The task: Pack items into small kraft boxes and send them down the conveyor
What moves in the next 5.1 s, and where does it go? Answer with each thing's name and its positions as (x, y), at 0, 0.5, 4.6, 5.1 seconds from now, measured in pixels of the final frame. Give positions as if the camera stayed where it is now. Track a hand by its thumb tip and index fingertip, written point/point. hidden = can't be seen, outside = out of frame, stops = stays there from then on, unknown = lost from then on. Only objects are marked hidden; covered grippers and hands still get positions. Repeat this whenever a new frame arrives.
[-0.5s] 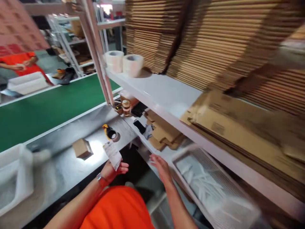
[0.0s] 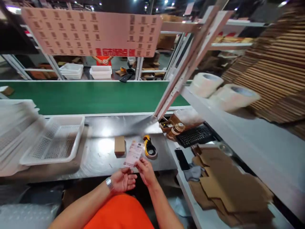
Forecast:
white shipping label: (134, 155) (120, 144) (122, 146) (122, 146)
left hand: (132, 168)/(132, 173) (108, 152)/(107, 155) (124, 151)/(116, 142) (122, 153)/(116, 145)
right hand: (137, 160)/(137, 161) (122, 146)/(124, 148) unknown

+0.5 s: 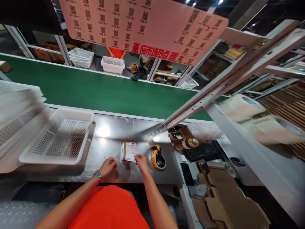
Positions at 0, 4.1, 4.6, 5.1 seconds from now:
white shipping label: (131, 151) (130, 153) (130, 153) (125, 156)
left hand: (119, 160)/(116, 163) (133, 159)/(123, 146) (131, 161)/(123, 150) (116, 158)/(111, 152)

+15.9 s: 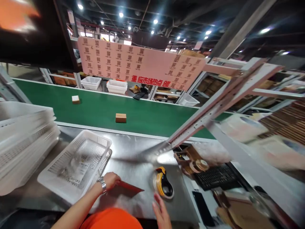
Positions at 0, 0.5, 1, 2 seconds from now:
small folding kraft box: hidden (127, 186) (133, 184) (131, 186)
right hand: (149, 198)/(149, 190) (136, 190)/(134, 189) (139, 183)/(137, 178) (138, 186)/(137, 182)

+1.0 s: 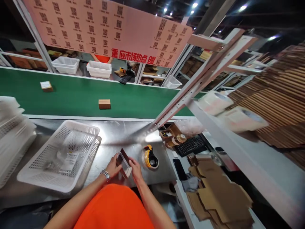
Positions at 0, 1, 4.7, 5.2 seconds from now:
yellow and black tape dispenser: (151, 158) (151, 158) (144, 177) (153, 160)
left hand: (121, 165)/(119, 154) (121, 164)/(117, 156) (119, 159)/(117, 162) (119, 158)/(119, 163)
right hand: (129, 161)/(128, 158) (129, 164)/(128, 161) (141, 181)/(138, 171) (147, 165)/(150, 158)

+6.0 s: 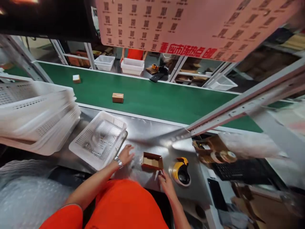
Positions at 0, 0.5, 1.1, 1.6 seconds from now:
clear bubble wrap pouch: (95, 139) (93, 139) (141, 148) (154, 161)
left hand: (134, 153)/(134, 148) (96, 141)/(95, 142) unknown
right hand: (159, 174)/(158, 171) (165, 170)/(165, 166) (146, 157)/(148, 144) (157, 161)/(154, 166)

